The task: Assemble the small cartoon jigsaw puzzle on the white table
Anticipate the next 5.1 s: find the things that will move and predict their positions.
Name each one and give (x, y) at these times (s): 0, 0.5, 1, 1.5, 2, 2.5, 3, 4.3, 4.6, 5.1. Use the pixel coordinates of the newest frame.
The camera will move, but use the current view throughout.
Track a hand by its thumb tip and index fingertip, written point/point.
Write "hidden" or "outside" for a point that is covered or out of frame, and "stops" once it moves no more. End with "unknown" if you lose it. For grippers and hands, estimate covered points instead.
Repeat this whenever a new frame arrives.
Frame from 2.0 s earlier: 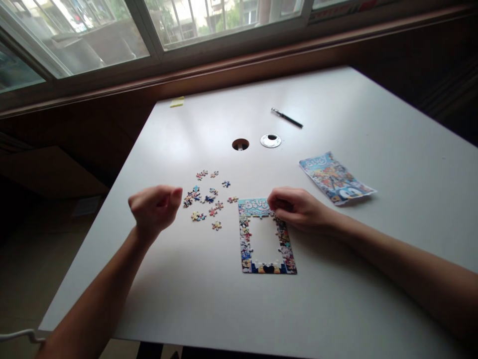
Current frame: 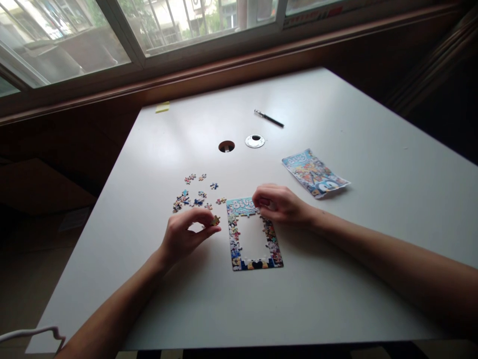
yellow-green jigsaw piece: (216, 220) (229, 230) (238, 235) (241, 240) (239, 241) (238, 244) (242, 224) (241, 220) stops
left hand: (217, 230)/(212, 222) (224, 237)/(226, 230) (228, 246)/(242, 236) (225, 250)/(245, 243) (229, 251)/(244, 250) (232, 253)/(238, 253) (223, 244)/(231, 245) (219, 242)/(228, 243) stops
right hand: (262, 207)/(259, 210) (244, 233)/(241, 229) (241, 241)/(244, 237) (242, 249)/(244, 237) (243, 246)/(242, 240) (246, 249)/(244, 243) (249, 225)/(246, 221) (247, 222)/(246, 218) stops

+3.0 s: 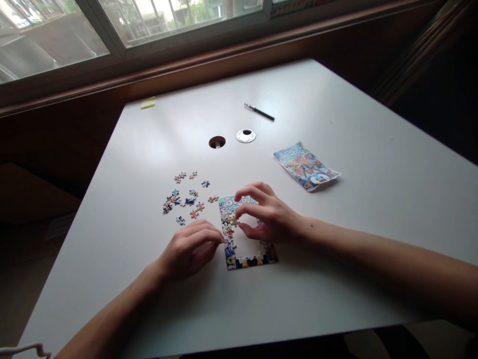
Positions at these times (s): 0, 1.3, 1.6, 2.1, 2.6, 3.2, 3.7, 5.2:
left hand: (216, 244)/(224, 245) (212, 242)/(221, 243) (211, 242)/(221, 243) (212, 243)/(221, 244) (212, 244)/(221, 245) (215, 251)/(227, 242) (216, 250)/(228, 241) (162, 211)/(172, 208)
right hand: (242, 222)/(239, 219) (240, 220)/(240, 215) (240, 219)/(240, 215) (239, 219)/(239, 215) (240, 218)/(238, 215) (241, 219)/(237, 220) (240, 219)/(235, 219) (246, 200)/(240, 192)

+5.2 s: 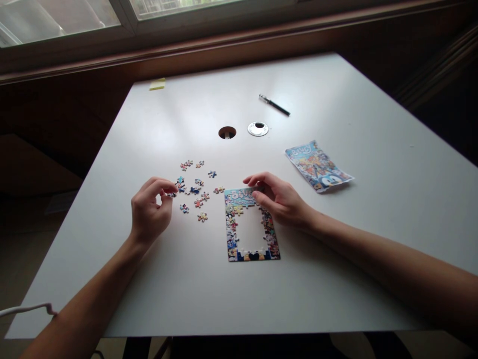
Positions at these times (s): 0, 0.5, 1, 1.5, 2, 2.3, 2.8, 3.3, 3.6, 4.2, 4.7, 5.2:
left hand: (167, 196)/(177, 194) (169, 197)/(178, 197) (169, 198)/(179, 198) (170, 198)/(180, 198) (170, 198)/(180, 199) (170, 199)/(180, 199) (171, 198)/(179, 198) (167, 198)/(170, 187) (167, 198)/(166, 183) (170, 197)/(175, 186) stops
right hand: (254, 194)/(249, 185) (255, 192)/(249, 185) (262, 195)/(253, 202) (263, 196)/(250, 203) (265, 196)/(254, 197) (265, 196)/(254, 195) stops

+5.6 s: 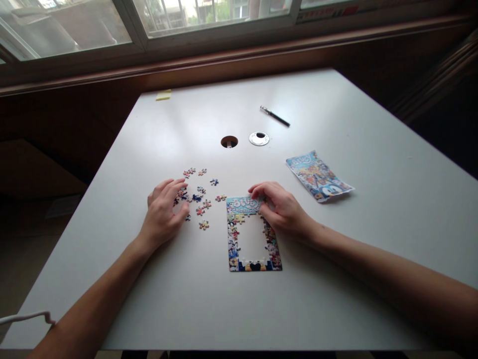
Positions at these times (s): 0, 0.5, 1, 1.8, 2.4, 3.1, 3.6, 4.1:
left hand: (185, 202)/(189, 187) (189, 202)/(191, 183) (190, 197)/(191, 181) (193, 197)/(192, 181) (191, 197)/(191, 181) (188, 197)/(193, 184) (190, 199)/(199, 186) (188, 199)/(199, 192)

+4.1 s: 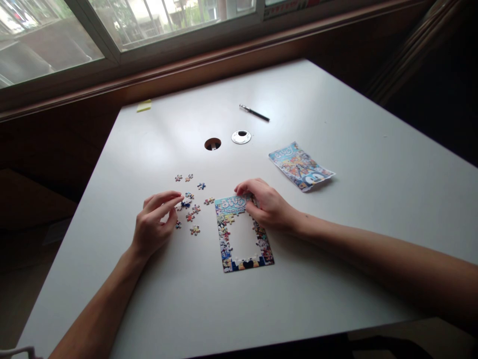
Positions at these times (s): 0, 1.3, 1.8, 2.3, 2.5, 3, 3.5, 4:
red-orange jigsaw piece: (190, 216) (197, 221) (206, 224) (212, 227) (214, 228) (218, 230) (236, 201) (237, 201)
left hand: (175, 208)/(185, 199) (192, 226)/(195, 226) (200, 233)/(206, 231) (205, 234)/(212, 233) (206, 235)/(214, 235) (208, 236)/(217, 235) (204, 234)/(210, 235) (201, 232)/(208, 233)
right hand: (252, 202)/(239, 197) (241, 219)/(234, 216) (242, 242)/(222, 236) (241, 245)/(218, 236) (242, 246)/(218, 236) (245, 245)/(219, 236) (240, 207)/(237, 207) (240, 205)/(232, 196)

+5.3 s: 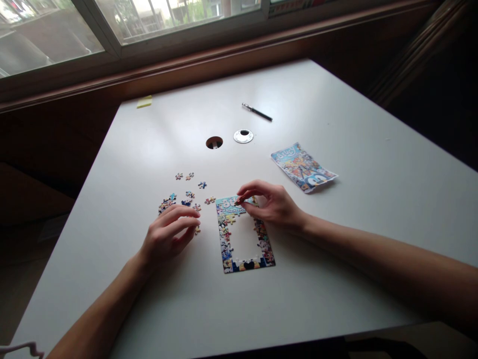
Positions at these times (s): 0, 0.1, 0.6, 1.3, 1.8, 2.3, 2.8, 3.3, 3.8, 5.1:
red-orange jigsaw piece: (238, 201) (238, 203) (239, 211) (240, 219) stops
right hand: (242, 206)/(240, 198) (242, 207)/(239, 199) (243, 211)/(242, 207) (243, 220)/(243, 214) (243, 220)/(242, 213) (242, 219)/(242, 218) (242, 218)/(242, 219) (242, 216)/(239, 217) (243, 216)/(239, 219) (240, 219)/(233, 212)

